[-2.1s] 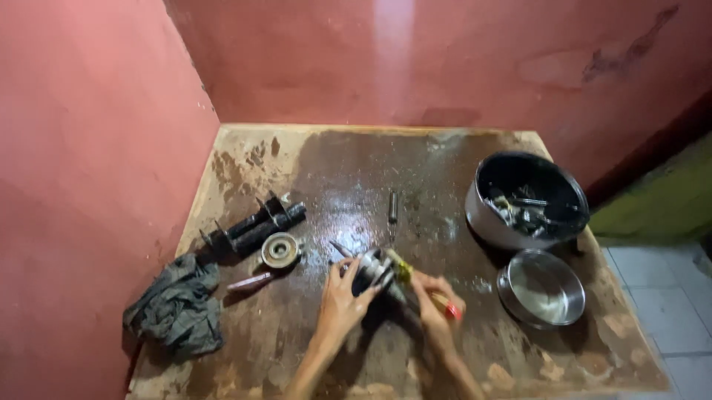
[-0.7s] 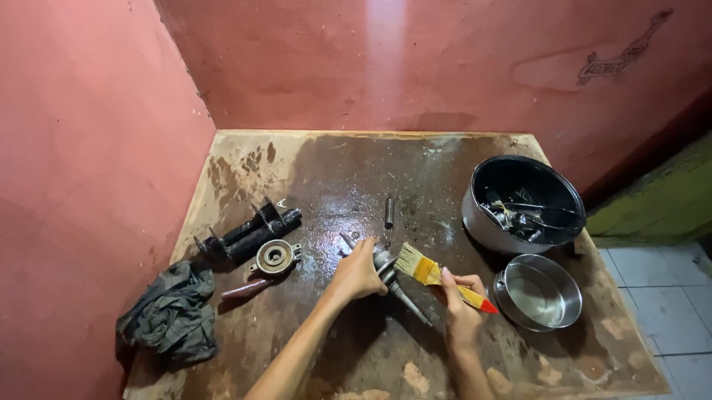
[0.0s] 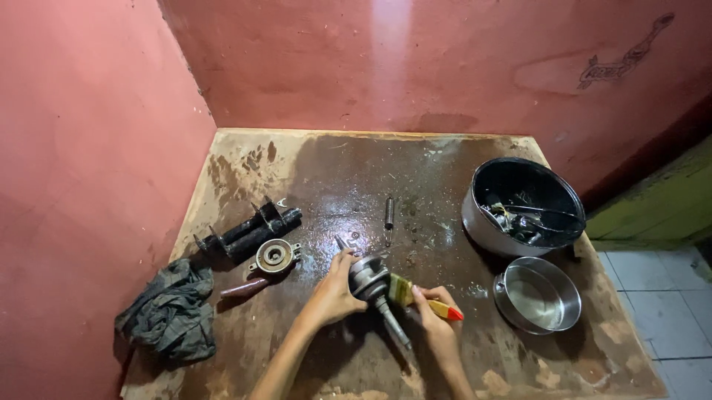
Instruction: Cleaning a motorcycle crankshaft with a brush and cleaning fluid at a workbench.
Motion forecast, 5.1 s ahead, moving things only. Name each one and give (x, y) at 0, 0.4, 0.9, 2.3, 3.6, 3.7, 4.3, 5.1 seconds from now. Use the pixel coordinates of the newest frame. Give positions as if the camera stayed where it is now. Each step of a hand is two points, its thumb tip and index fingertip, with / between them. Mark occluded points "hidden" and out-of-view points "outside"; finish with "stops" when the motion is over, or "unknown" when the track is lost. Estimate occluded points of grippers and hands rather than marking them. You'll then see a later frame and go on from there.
metal motorcycle crankshaft: (369, 279) (357, 278) (372, 277) (367, 277) (368, 251) (369, 250) (368, 277) (369, 289)
yellow paintbrush with red tip: (424, 300) (415, 304) (440, 296) (423, 289) (437, 288) (439, 295) (435, 291) (416, 289)
left hand: (365, 305)/(352, 248) (375, 291)/(337, 261) (380, 264)/(362, 247) (370, 308)/(359, 248) (362, 279)/(361, 229) (364, 278)/(363, 228) (377, 296)/(358, 247) (370, 322)/(358, 258)
right hand: (418, 289)/(417, 295) (410, 293)/(410, 301) (438, 286)/(439, 292) (424, 284)/(426, 288) (441, 286)/(441, 292) (441, 286)/(442, 292) (436, 285)/(437, 289) (406, 286)/(405, 283)

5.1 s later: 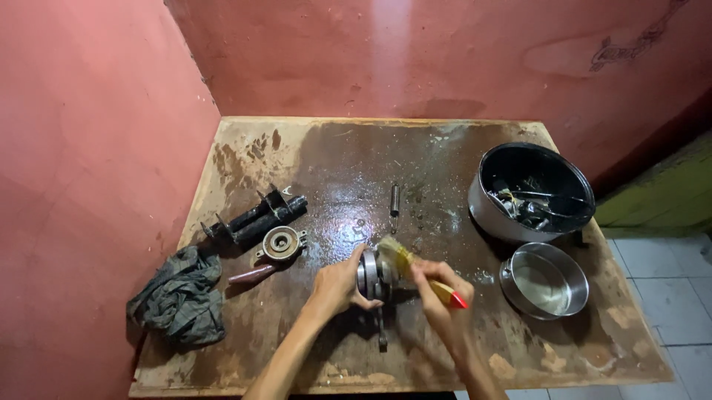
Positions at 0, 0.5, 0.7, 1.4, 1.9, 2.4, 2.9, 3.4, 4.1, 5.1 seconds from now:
metal motorcycle crankshaft: (375, 274) (373, 269) (376, 274) (375, 276) (378, 273) (371, 274) (372, 263) (369, 261) (376, 251) (377, 256)
yellow paintbrush with red tip: (422, 273) (426, 267) (410, 283) (417, 289) (418, 260) (407, 256) (339, 248) (361, 233) (357, 263) (366, 276)
left hand: (375, 307)/(364, 244) (372, 300)/(364, 236) (369, 303)/(366, 242) (372, 305)/(366, 243) (373, 306)/(356, 253) (367, 295)/(363, 266) (368, 297)/(365, 270) (378, 285)/(360, 261) (372, 297)/(361, 280) (359, 341)/(359, 334)
right hand: (412, 270)/(411, 268) (422, 271)/(419, 270) (409, 278)/(407, 278) (421, 281)/(420, 280) (414, 264)/(413, 263) (398, 249)/(399, 253) (337, 238)/(343, 247) (356, 226)/(364, 233) (349, 262)/(347, 264) (341, 285)/(338, 284)

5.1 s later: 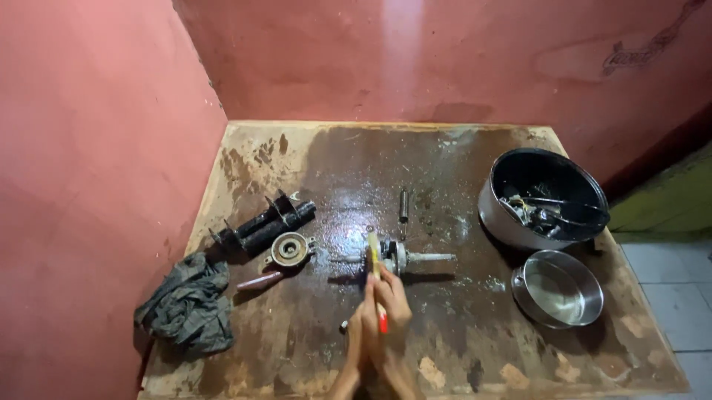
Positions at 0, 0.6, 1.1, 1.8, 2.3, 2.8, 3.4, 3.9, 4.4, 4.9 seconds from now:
yellow paintbrush with red tip: (377, 280) (375, 281) (398, 286) (461, 271) (443, 267) (436, 265) (458, 247) (436, 262) (451, 251) (449, 262)
left hand: (369, 345)/(368, 338) (390, 302)/(369, 279) (386, 306)/(384, 299) (395, 311)/(370, 234) (396, 284)/(372, 228) (393, 286)/(372, 222) stops
right hand: (352, 289)/(349, 287) (362, 292)/(359, 282) (386, 289)/(384, 289) (448, 273)/(447, 271) (438, 262)/(436, 259) (436, 256)/(434, 257) (447, 247)/(444, 251) (440, 252)/(442, 257) stops

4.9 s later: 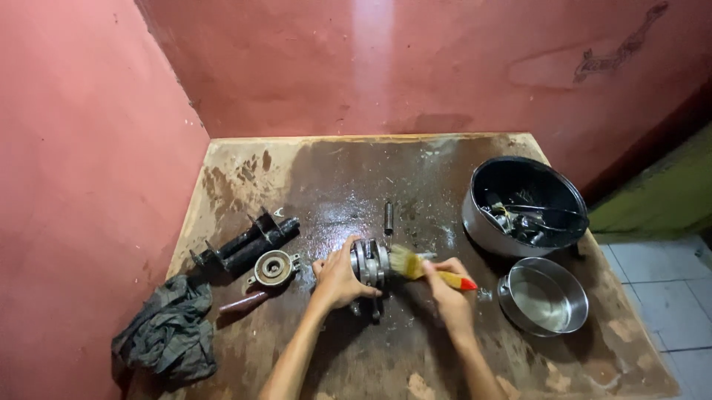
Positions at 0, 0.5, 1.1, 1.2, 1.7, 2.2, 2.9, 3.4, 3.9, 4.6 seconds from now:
yellow paintbrush with red tip: (432, 272) (414, 272) (418, 267) (416, 270) (439, 262) (421, 276) (395, 279) (378, 260) (377, 293) (394, 284)
right hand: (425, 264)/(426, 265) (420, 266)/(420, 269) (419, 264)/(417, 268) (417, 267)/(416, 271) (427, 264)/(426, 266) (413, 273)/(411, 271) (391, 274)/(390, 274) (375, 263)/(375, 258) (381, 286)/(381, 286) (384, 281)/(383, 278)

